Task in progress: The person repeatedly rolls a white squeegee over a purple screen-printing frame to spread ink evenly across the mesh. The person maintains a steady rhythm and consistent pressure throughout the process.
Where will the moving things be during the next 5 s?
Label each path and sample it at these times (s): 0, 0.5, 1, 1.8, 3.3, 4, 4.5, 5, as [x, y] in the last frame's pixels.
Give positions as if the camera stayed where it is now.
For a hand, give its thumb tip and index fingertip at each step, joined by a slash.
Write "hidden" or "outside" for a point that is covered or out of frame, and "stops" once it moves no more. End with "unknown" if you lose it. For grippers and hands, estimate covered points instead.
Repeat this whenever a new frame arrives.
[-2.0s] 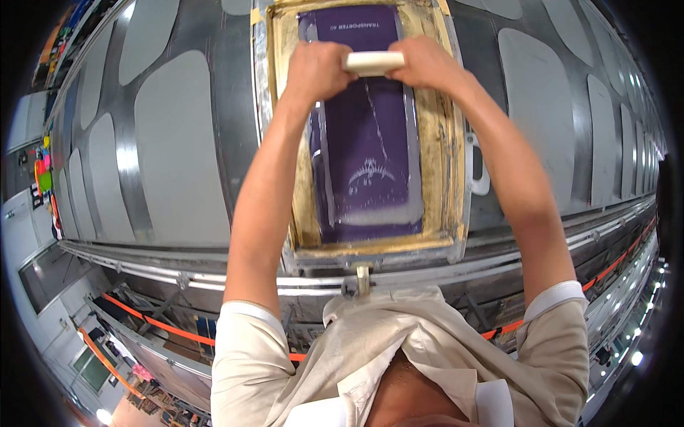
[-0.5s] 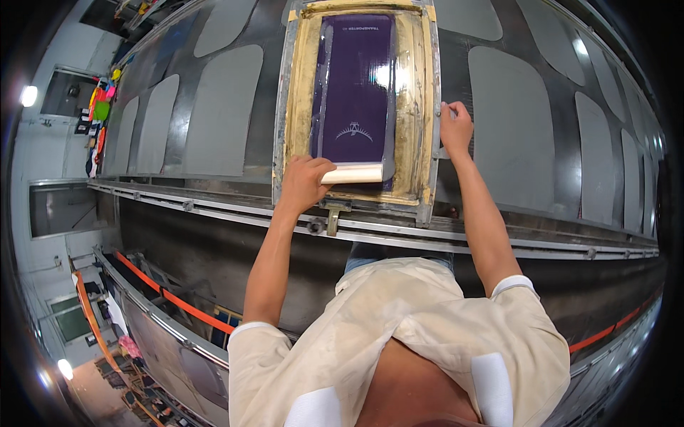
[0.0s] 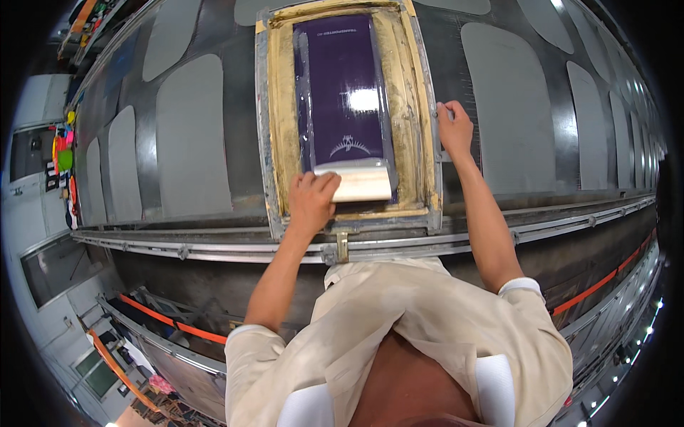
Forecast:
white squeegee: [355, 185] [331, 21] [334, 117] [285, 98] [336, 25] [348, 105] [356, 128] [339, 6]
left hand: [328, 199]/[338, 178] [321, 30]/[321, 22] [311, 129]/[320, 107] [281, 108]/[278, 97] [317, 39]/[316, 30] [333, 115]/[332, 106] [335, 134]/[336, 127] [329, 20]/[324, 8]
right hand: [439, 104]/[444, 110] [531, 179]/[535, 173] [561, 233]/[569, 238] [563, 224]/[573, 225] [354, 28]/[354, 17] [371, 112]/[370, 105] [378, 134]/[377, 124] [360, 17]/[364, 12]

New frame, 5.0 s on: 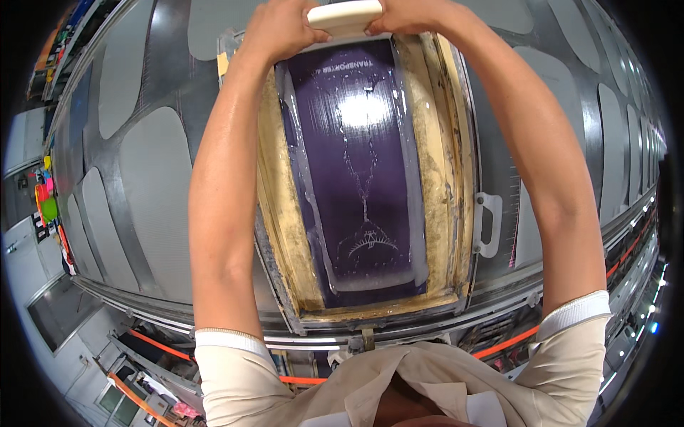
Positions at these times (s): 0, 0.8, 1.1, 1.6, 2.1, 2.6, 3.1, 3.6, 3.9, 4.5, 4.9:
white squeegee: [344, 16] [395, 272] [403, 250] [309, 246] [220, 285] [219, 309] [161, 123] [165, 98] [194, 234] [161, 122] [161, 81]
purple screen-printing frame: [355, 165] [355, 165] [369, 119] [286, 121] [227, 148] [221, 181] [197, 198] stops
left hand: [331, 39]/[320, 18] [371, 272]/[372, 270] [383, 256]/[380, 252] [293, 254]/[289, 250] [209, 288]/[206, 282] [207, 309]/[204, 303] [152, 139]/[150, 126] [155, 121]/[153, 107] [181, 241]/[178, 235] [151, 144]/[145, 133] [152, 103]/[151, 87]
right hand: [379, 34]/[382, 24] [415, 278]/[416, 251] [492, 132]/[497, 128] [415, 119]/[418, 122] [299, 136]/[307, 134] [290, 186]/[307, 182] [161, 145]/[166, 112] [184, 105]/[188, 89] [213, 239]/[208, 232] [183, 126]/[188, 108] [183, 82]/[192, 66]

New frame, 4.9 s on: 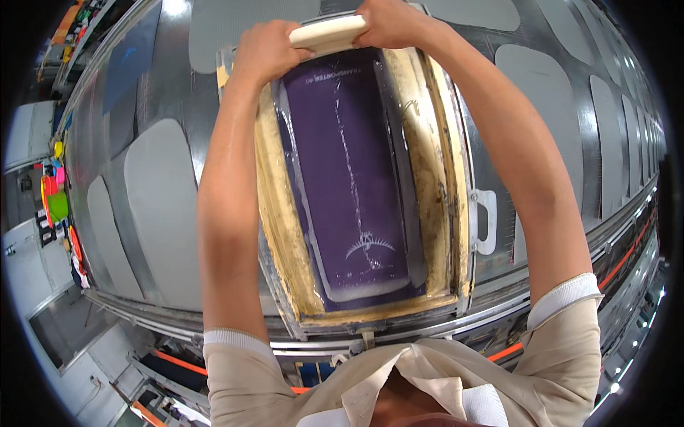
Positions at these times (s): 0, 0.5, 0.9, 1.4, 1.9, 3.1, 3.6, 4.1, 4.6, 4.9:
white squeegee: [328, 34] [391, 252] [394, 270] [317, 278] [210, 313] [150, 116] [196, 281] [156, 175] [163, 187] [167, 194]
purple screen-printing frame: [348, 173] [348, 173] [370, 151] [298, 150] [192, 207] [189, 215] stops
left hand: [314, 55]/[306, 39] [357, 261]/[362, 252] [363, 274]/[368, 268] [289, 285]/[293, 277] [202, 317]/[199, 312] [147, 135]/[145, 121] [185, 282]/[183, 279] [150, 190]/[145, 183] [143, 133]/[140, 121] [162, 210]/[157, 199]
right hand: [363, 43]/[368, 32] [416, 250]/[410, 239] [485, 157]/[492, 149] [420, 150]/[423, 153] [243, 199]/[255, 197] [162, 122]/[166, 108] [214, 283]/[207, 276] [170, 180]/[171, 168] [164, 117]/[169, 102] [180, 200]/[181, 187]

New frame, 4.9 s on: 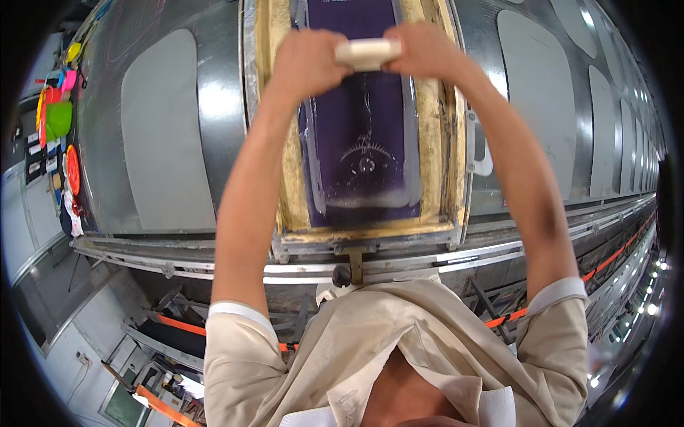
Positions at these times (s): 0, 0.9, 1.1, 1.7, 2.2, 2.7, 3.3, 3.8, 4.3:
white squeegee: [368, 53] [379, 198] [377, 191] [380, 196] [385, 199] [367, 192] [370, 229] [360, 20] outside
purple screen-printing frame: [358, 96] [354, 92] [356, 94] [359, 90] [364, 90] [335, 87] [351, 92] stops
left hand: [347, 71]/[342, 55] [357, 206]/[354, 194] [358, 201]/[354, 189] [359, 204]/[357, 194] [352, 208]/[357, 196] [344, 207]/[345, 199] [333, 238]/[352, 230] [321, 26]/[335, 18] outside
right hand: [387, 66]/[390, 53] [475, 96]/[477, 97] [477, 94]/[477, 96] [474, 94]/[476, 93] [485, 87]/[483, 93] [454, 86]/[449, 83] [466, 91]/[463, 90] [446, 52]/[446, 38] outside

